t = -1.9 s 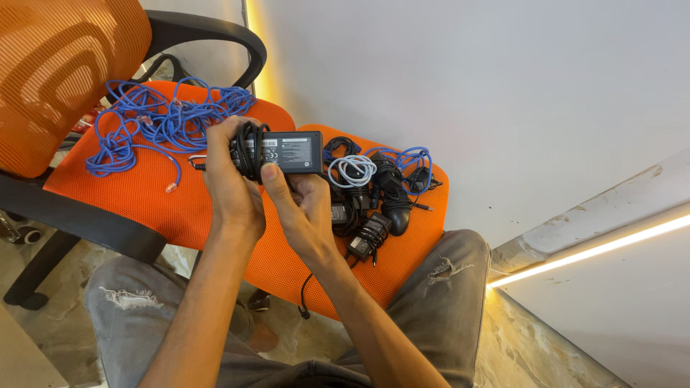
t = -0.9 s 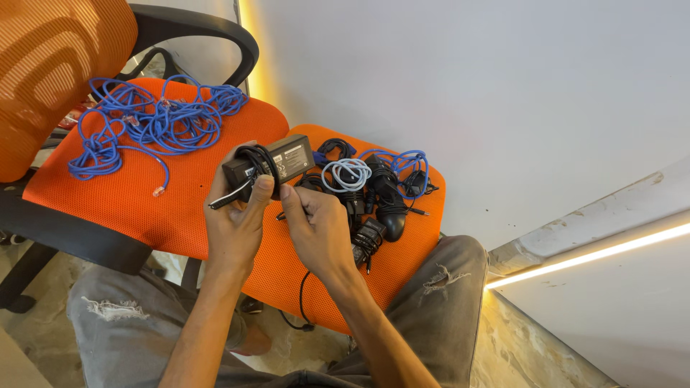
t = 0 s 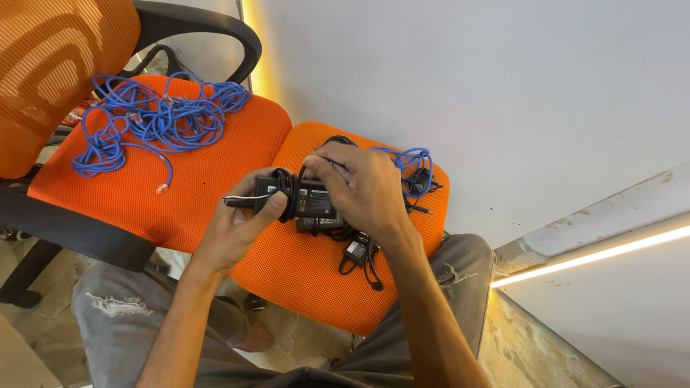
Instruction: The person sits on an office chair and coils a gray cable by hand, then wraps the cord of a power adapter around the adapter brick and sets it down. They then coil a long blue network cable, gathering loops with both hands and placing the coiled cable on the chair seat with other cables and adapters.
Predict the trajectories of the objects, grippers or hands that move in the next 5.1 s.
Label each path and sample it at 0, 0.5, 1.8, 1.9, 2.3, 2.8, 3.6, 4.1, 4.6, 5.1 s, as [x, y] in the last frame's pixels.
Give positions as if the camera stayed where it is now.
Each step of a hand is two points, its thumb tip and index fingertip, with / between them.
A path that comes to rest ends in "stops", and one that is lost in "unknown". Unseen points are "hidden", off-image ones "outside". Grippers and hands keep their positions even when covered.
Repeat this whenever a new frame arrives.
black power adapter with cord: [296, 196] [292, 180] [290, 151] [293, 151] [281, 143] [290, 181] [305, 170] [293, 160] stops
left hand: [283, 199]/[282, 176] [259, 184]/[276, 156] [285, 170]/[269, 131] [290, 169]/[273, 130] [281, 155]/[261, 124] [278, 193]/[280, 160] [283, 180]/[291, 143] [278, 171]/[280, 153] [299, 184]/[274, 141] [291, 181]/[284, 155]
right hand: [309, 161]/[313, 165] [297, 165]/[296, 180] [296, 178]/[293, 198] [297, 177]/[297, 196] [298, 183]/[287, 192] [301, 165]/[308, 168] [312, 179]/[302, 182] [298, 184]/[300, 201] [312, 165]/[306, 205] [297, 180]/[292, 187]

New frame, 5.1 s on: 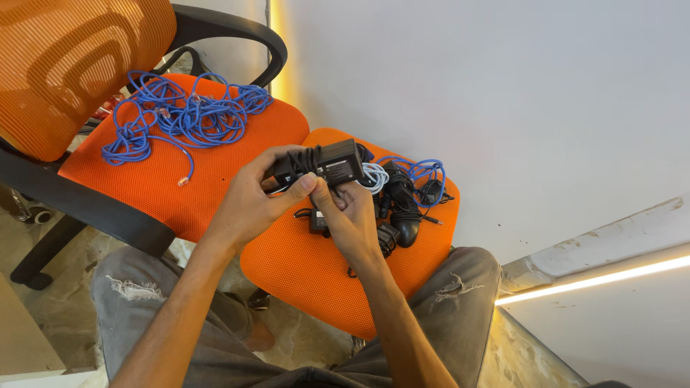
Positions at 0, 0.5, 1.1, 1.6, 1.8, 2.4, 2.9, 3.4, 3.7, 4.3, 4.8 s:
black power adapter with cord: [316, 166] [308, 171] [296, 161] [312, 173] [297, 167] [298, 181] [315, 211] [330, 233] [325, 232] [311, 200] [316, 188]
left hand: [312, 181]/[305, 157] [309, 178]/[293, 163] [283, 156]/[285, 165] [298, 172]/[304, 157] [296, 168]/[294, 147] [303, 186]/[294, 159] [317, 218]/[319, 188] [317, 224]/[332, 216] [312, 216]/[332, 216] [312, 203]/[310, 198] [338, 223]/[314, 168]
right hand: [317, 181]/[310, 188] [308, 186]/[302, 190] [326, 197]/[309, 177] [330, 185]/[321, 197] [308, 190]/[300, 207] [305, 221]/[305, 209] [330, 211]/[325, 206] [330, 200]/[340, 191] [336, 194]/[339, 191] [328, 198]/[317, 195] [326, 192]/[318, 183]

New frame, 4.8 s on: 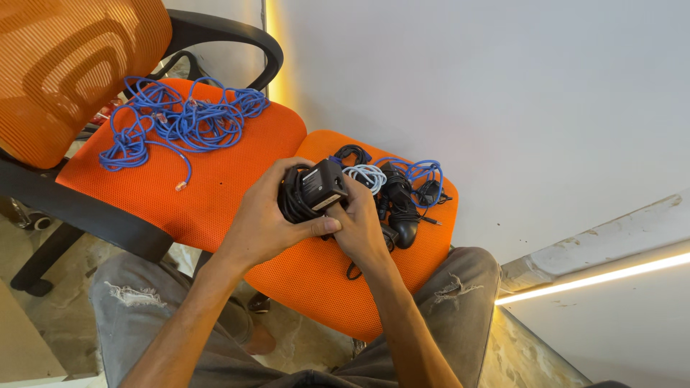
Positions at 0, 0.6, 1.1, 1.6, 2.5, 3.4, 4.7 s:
black power adapter with cord: [312, 191] [286, 182] [296, 196] [299, 187] [301, 191] stops
left hand: [334, 226]/[309, 171] [296, 178]/[300, 173] [286, 172]/[313, 190] [310, 182]/[310, 184] [310, 190]/[305, 182] [308, 181]/[307, 181] [313, 192]/[314, 174]
right hand: [322, 195]/[314, 185] [317, 179]/[307, 166] [317, 195]/[322, 187] [321, 184]/[325, 182] [322, 189]/[316, 175] [338, 175]/[331, 167] [327, 177]/[326, 172]

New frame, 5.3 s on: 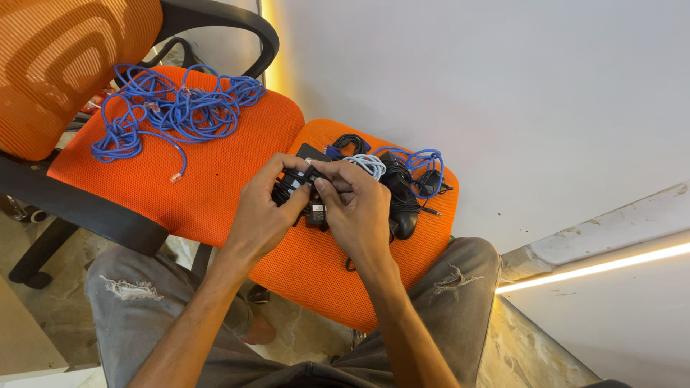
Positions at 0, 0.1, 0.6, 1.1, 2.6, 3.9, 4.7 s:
left hand: [307, 188]/[304, 175] [307, 190]/[307, 176] [313, 194]/[312, 176] [317, 180]/[311, 172] [299, 166]/[297, 186] [297, 183]/[293, 166] [301, 192]/[278, 156]
right hand: [317, 179]/[313, 161] [319, 178]/[316, 164] [336, 183]/[329, 170] [334, 170]/[334, 153] [310, 180]/[314, 156] [305, 173]/[297, 159] [313, 191]/[313, 210]

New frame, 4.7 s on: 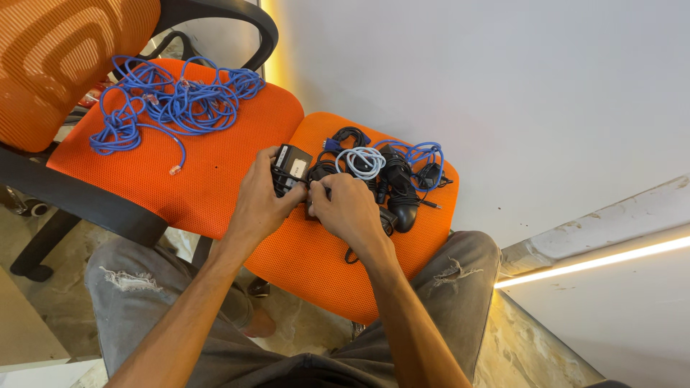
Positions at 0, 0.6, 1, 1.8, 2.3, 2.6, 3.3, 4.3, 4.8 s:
black power adapter with cord: [290, 176] [290, 170] [296, 166] [315, 185] [347, 197] [363, 202] [327, 180] stops
left hand: [302, 185]/[279, 149] [303, 183]/[277, 141] [310, 180]/[282, 141] [335, 197]/[316, 165] [362, 218]/[345, 169] [374, 232]/[361, 173] [340, 198]/[321, 157] [330, 221]/[322, 178] [340, 241]/[322, 189]
right hand: [314, 183]/[314, 202] [308, 181]/[305, 197] [312, 178]/[313, 194] [313, 174]/[316, 164] [352, 176]/[346, 180] [366, 181]/[369, 175] [332, 167]/[338, 150] [324, 185]/[337, 164] [323, 186]/[346, 163]

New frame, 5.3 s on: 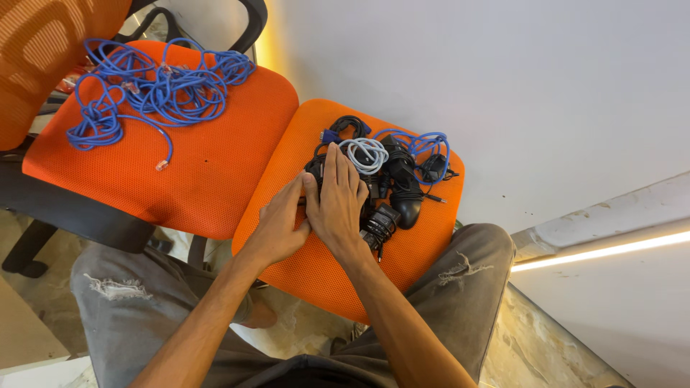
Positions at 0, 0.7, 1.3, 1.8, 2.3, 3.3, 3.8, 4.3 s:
black power adapter with cord: [317, 177] [335, 178] stops
coiled blue network cable: [97, 125] [97, 125] [97, 125] [110, 126] [118, 146] [198, 130] [279, 190] [255, 212]
left hand: [310, 221]/[301, 172] [144, 157]/[110, 119] [80, 147]/[73, 146] [88, 146]/[82, 151] [79, 142]/[73, 148] [181, 131]/[187, 138] [300, 206]/[279, 209] [287, 264]/[241, 266]
right hand: [309, 177]/[335, 148] [178, 157]/[181, 124] [125, 141]/[110, 99] [131, 152]/[97, 110] [149, 144]/[127, 111] [219, 182]/[219, 104] [335, 200]/[343, 165] [435, 320]/[544, 279]

